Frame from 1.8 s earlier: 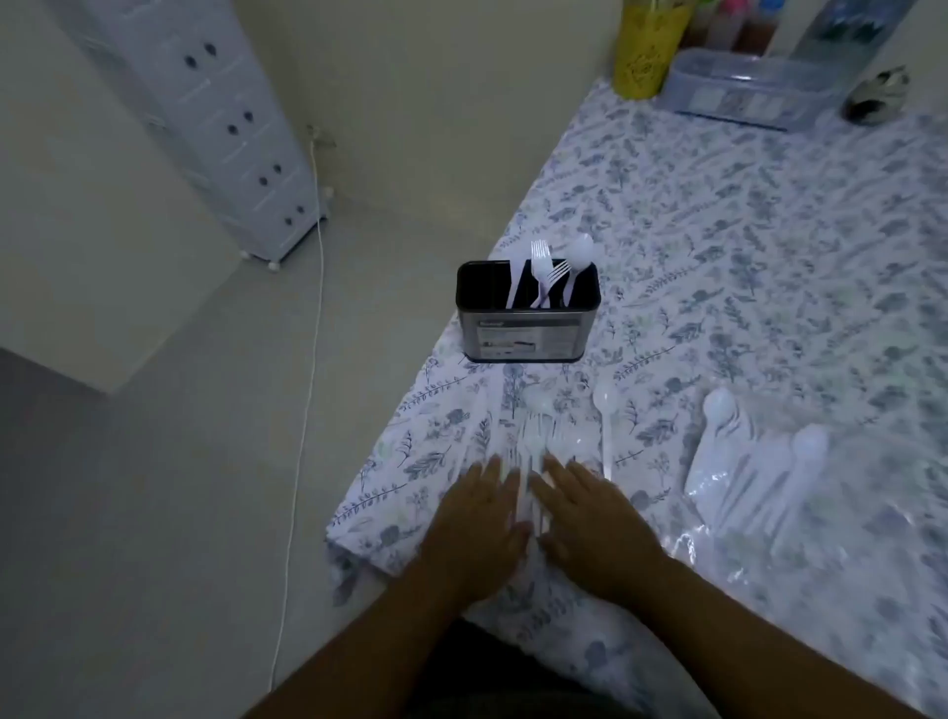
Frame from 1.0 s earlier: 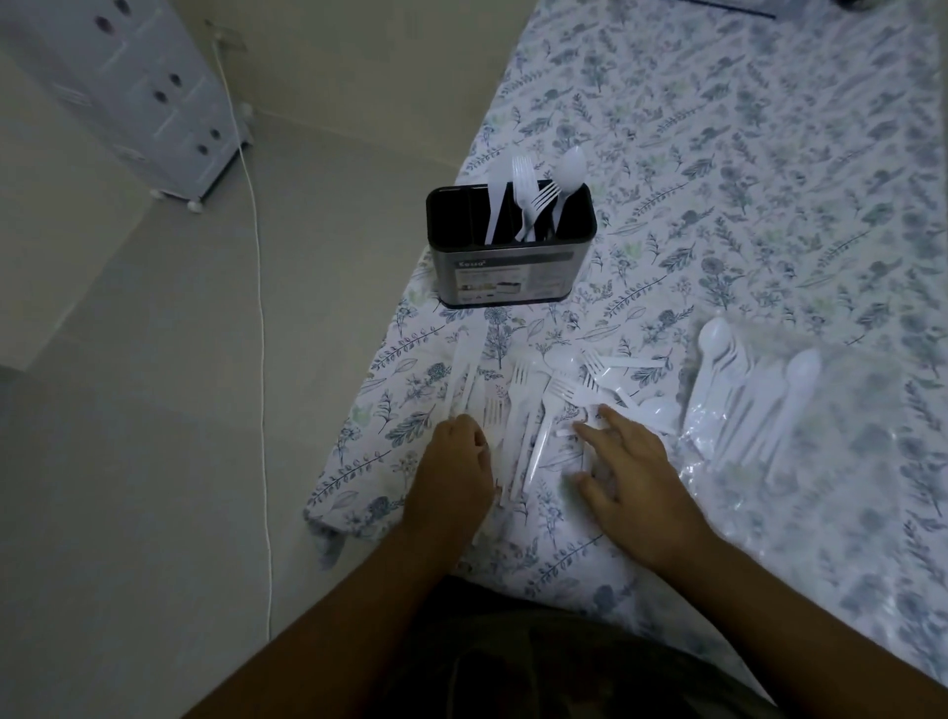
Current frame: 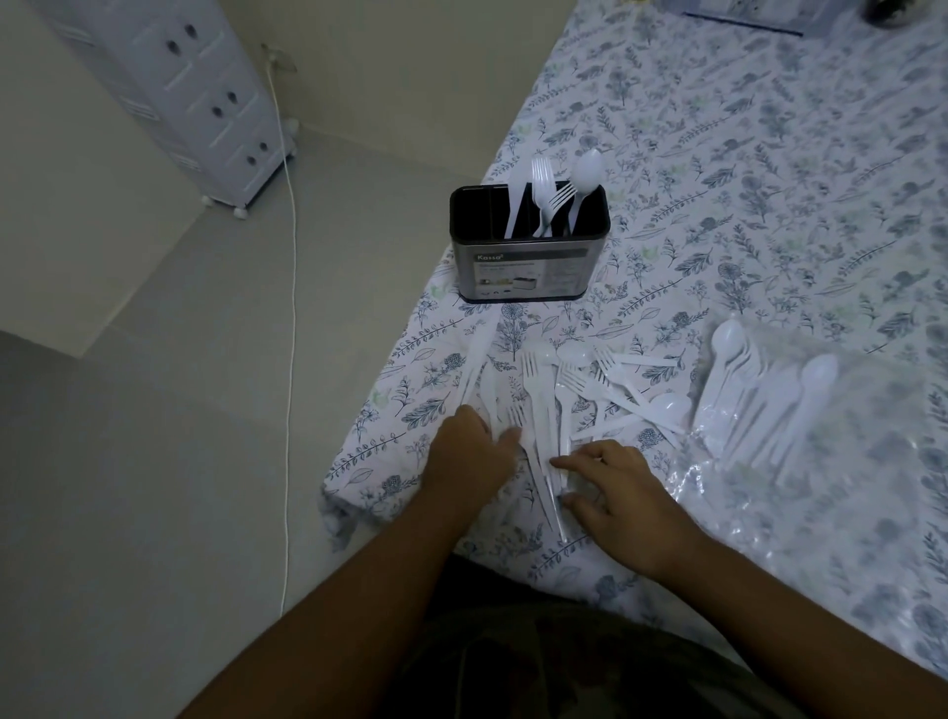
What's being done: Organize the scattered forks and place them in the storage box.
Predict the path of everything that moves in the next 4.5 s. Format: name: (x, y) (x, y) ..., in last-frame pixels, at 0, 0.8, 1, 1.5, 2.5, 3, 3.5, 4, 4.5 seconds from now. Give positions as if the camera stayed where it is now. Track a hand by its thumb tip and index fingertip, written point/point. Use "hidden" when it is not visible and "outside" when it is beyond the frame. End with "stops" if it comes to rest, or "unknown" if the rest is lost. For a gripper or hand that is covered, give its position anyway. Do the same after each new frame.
bunch of white plastic knives: (477, 371) (584, 467) (603, 460) (595, 465) (625, 469) (609, 479) (605, 493) (624, 480) (618, 478)
left hand: (521, 429)/(485, 430) (476, 395)/(449, 376) (451, 407)/(447, 394) (597, 472)/(592, 480) (558, 443)/(531, 457) (573, 484)/(565, 485) (554, 468)/(548, 467) (528, 468)/(519, 472) (550, 470)/(522, 464)
right hand: (564, 493)/(551, 454) (579, 477)/(556, 462) (584, 441)/(578, 465) (581, 441)/(563, 459) (618, 450)/(593, 469) (593, 456)/(584, 461) (599, 496)/(589, 492) (601, 472)/(595, 478) (603, 478)/(588, 467)

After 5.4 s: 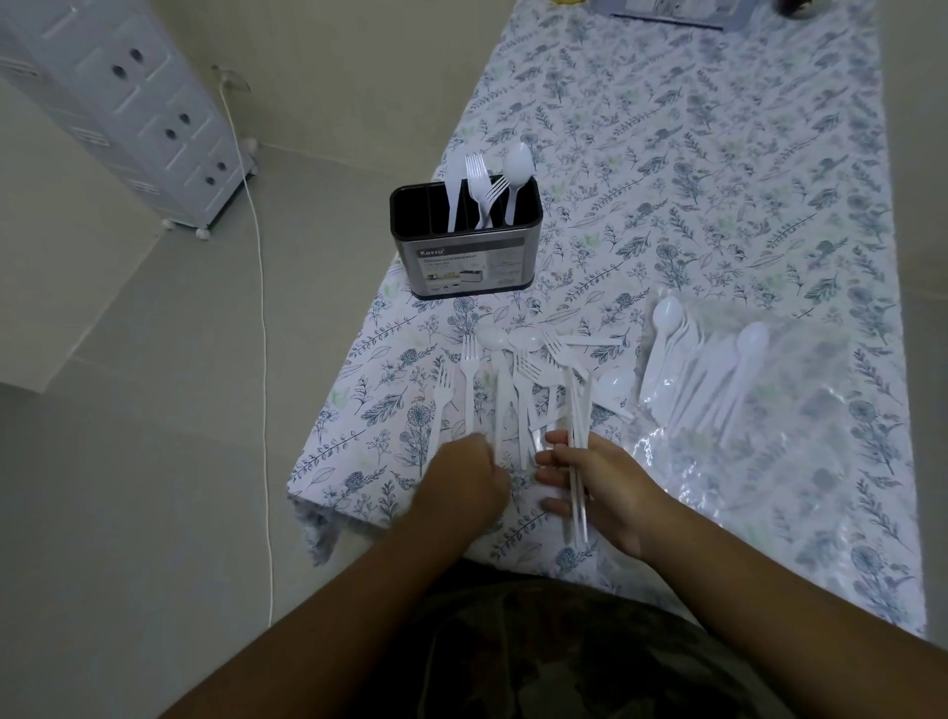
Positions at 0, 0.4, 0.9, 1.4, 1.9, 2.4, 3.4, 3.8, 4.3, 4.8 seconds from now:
bunch of white plastic knives: (578, 452) (587, 455) (595, 458) (598, 456) (596, 454) (592, 453) (618, 442) (663, 457) (635, 461) (651, 379)
left hand: (494, 456)/(490, 462) (505, 402)/(503, 408) (523, 395)/(507, 386) (487, 409)/(472, 395) (480, 388)/(473, 399) (485, 398)/(470, 404) (602, 451)/(598, 461) (568, 461)/(568, 397) (581, 411)/(570, 366) (512, 398)/(560, 419)
right hand: (553, 446)/(541, 440) (565, 447)/(553, 451) (571, 454)/(562, 454) (578, 455)/(567, 451) (573, 456)/(564, 452) (566, 444)/(564, 454) (594, 427)/(575, 435) (628, 447)/(621, 453) (624, 436)/(601, 468) (629, 355)/(628, 360)

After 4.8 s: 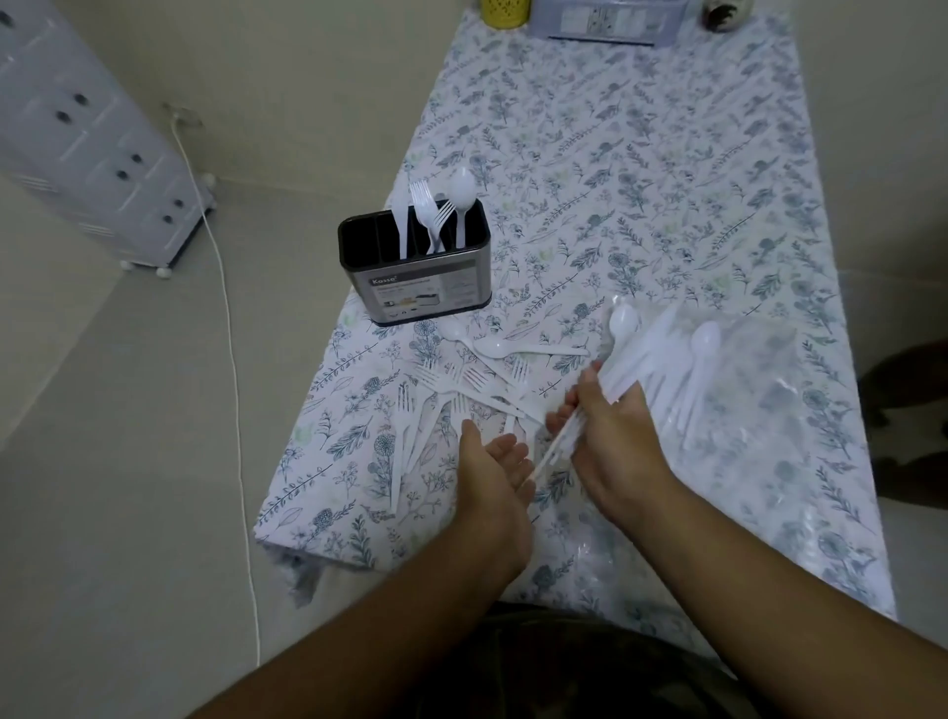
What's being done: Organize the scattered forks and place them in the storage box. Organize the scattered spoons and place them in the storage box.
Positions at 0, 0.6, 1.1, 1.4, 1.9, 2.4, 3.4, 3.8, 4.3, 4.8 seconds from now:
bunch of white plastic knives: (607, 388) (552, 431) (589, 457) (540, 423) (481, 373) (382, 165) (387, 211) stops
bunch of white plastic forks: (449, 403) (449, 403) (449, 403) (449, 403) (449, 403) (449, 403) (449, 403) (442, 378) (500, 420) (470, 450)
left hand: (473, 420)/(524, 436) (515, 449)/(517, 440) (529, 475)/(501, 427) (547, 444)/(545, 431) (475, 370)/(484, 358) (362, 170)/(361, 145) (405, 434)/(395, 441) (487, 384)/(462, 418) (515, 434)/(508, 463) (427, 428)/(401, 413)
right hand: (583, 367)/(582, 372) (563, 424)/(534, 446) (581, 454)/(566, 471) (557, 438)/(549, 466) (482, 372)/(474, 397) (382, 172)/(370, 167) (459, 417)/(455, 419) (542, 398)/(520, 415) (517, 419)/(504, 446) (516, 430)/(494, 455)

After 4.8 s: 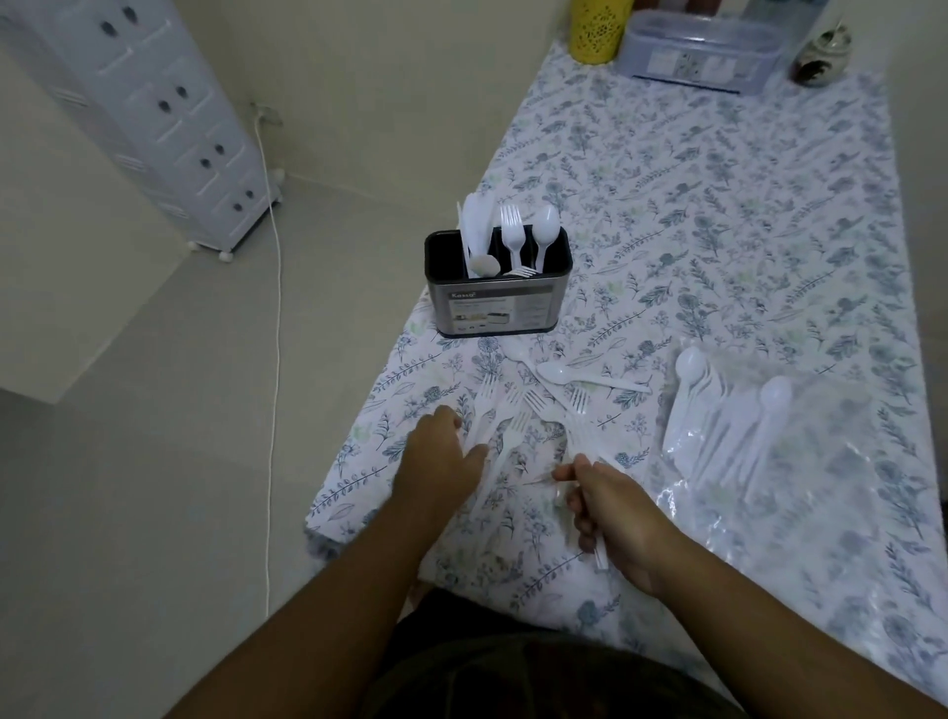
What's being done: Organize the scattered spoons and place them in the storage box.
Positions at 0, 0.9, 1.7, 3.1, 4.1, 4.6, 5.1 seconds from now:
bunch of white plastic forks: (590, 482) (587, 484) (592, 487) (661, 515) (609, 499) (609, 485) (598, 474)
left hand: (485, 444)/(461, 426) (486, 422)/(465, 431) (550, 472)/(549, 470) (565, 440)/(566, 439) (594, 491)/(604, 484) (607, 470)/(601, 462) (597, 457)/(596, 441)
right hand: (578, 459)/(552, 481) (568, 483)/(551, 490) (585, 465)/(561, 474) (653, 499)/(638, 505) (606, 497)/(591, 498) (618, 475)/(597, 474) (611, 465)/(580, 445)

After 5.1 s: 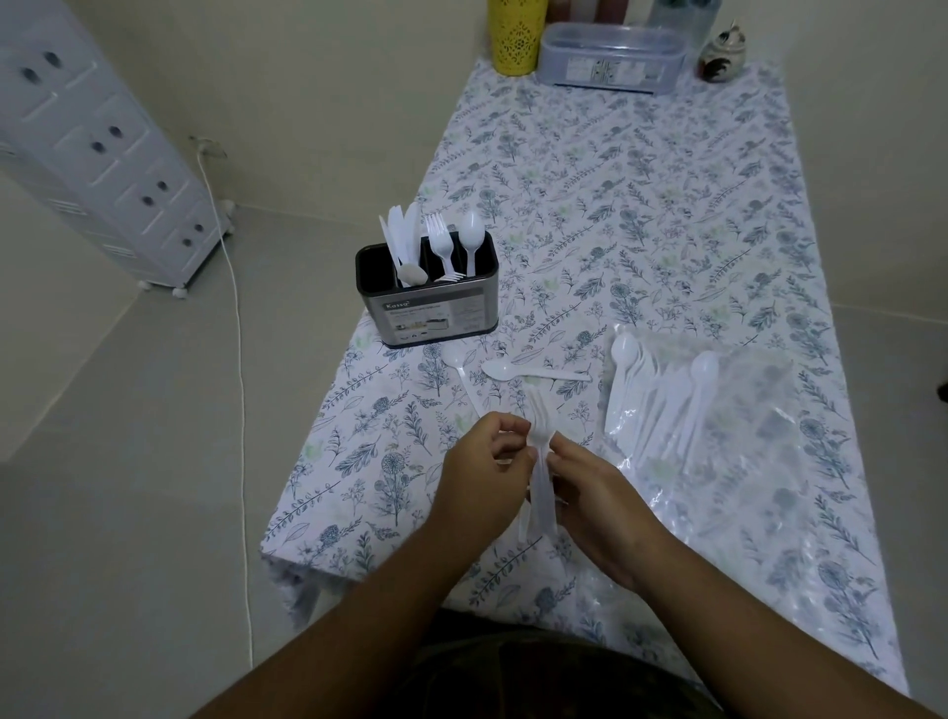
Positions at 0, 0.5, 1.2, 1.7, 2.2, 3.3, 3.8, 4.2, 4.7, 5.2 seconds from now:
bunch of white plastic forks: (541, 463) (512, 389) (441, 208) (438, 237) (442, 244) stops
white plastic spoon: (464, 377) (464, 377) (464, 377) (464, 377) (461, 374) (594, 477) (620, 488) (648, 467) (577, 463) (567, 473)
white plastic spoon: (530, 371) (530, 371) (530, 371) (530, 371) (530, 371) (530, 371) (530, 371) (540, 396) (574, 460) (567, 473)
white plastic spoon: (529, 475) (529, 475) (529, 475) (529, 475) (529, 475) (567, 481) (614, 490) (636, 470) (577, 463) (567, 473)
left hand: (532, 445)/(529, 431) (503, 395)/(501, 363) (437, 220)/(431, 197) (407, 242)/(421, 218) (486, 407)/(461, 405) (552, 427)/(550, 432) (504, 359)/(481, 360) (499, 377)/(502, 377) (551, 411)/(550, 398) (555, 426)/(548, 408)
right hand: (547, 452)/(517, 436) (507, 397)/(492, 385) (440, 219)/(430, 200) (475, 243)/(480, 236) (533, 411)/(526, 403) (592, 456)/(577, 441) (600, 451)/(589, 457) (632, 446)/(611, 429) (564, 422)/(545, 432) (566, 409)/(519, 442)

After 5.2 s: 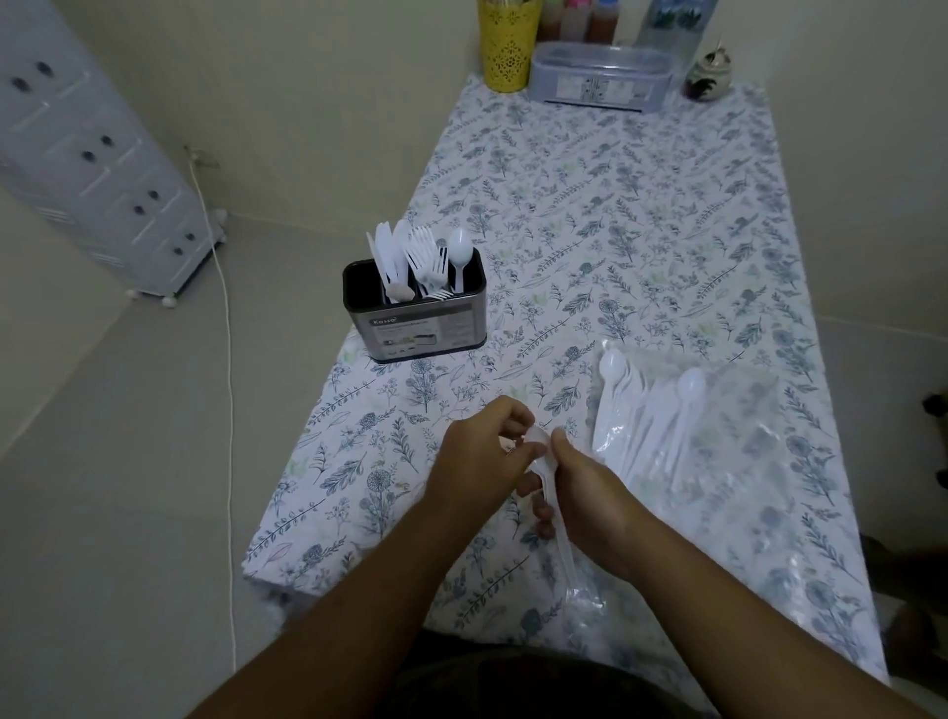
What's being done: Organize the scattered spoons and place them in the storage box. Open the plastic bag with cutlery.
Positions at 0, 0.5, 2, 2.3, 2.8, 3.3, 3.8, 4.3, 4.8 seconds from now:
clear plastic bag of cutlery: (678, 460) (678, 460) (678, 460) (677, 478) (682, 445) (667, 446) stops
white plastic spoon: (552, 492) (541, 486) (462, 258) stops
white plastic spoon: (552, 492) (541, 486) (462, 258) stops
white plastic spoon: (552, 492) (541, 486) (462, 258) stops
left hand: (540, 445)/(533, 426) (540, 437)/(539, 447) (541, 375)/(543, 371) (606, 587)/(637, 557) (542, 530)/(560, 509) (537, 580)/(551, 538) (540, 592)/(553, 542) (551, 599)/(564, 543) (539, 599)/(563, 532)
right hand: (551, 427)/(504, 461) (535, 435)/(501, 440) (568, 365)/(559, 362) (687, 549)/(674, 545) (609, 575)/(613, 571) (585, 546)/(589, 560) (593, 532)/(594, 553) (593, 529)/(606, 546) (633, 504)/(637, 514)

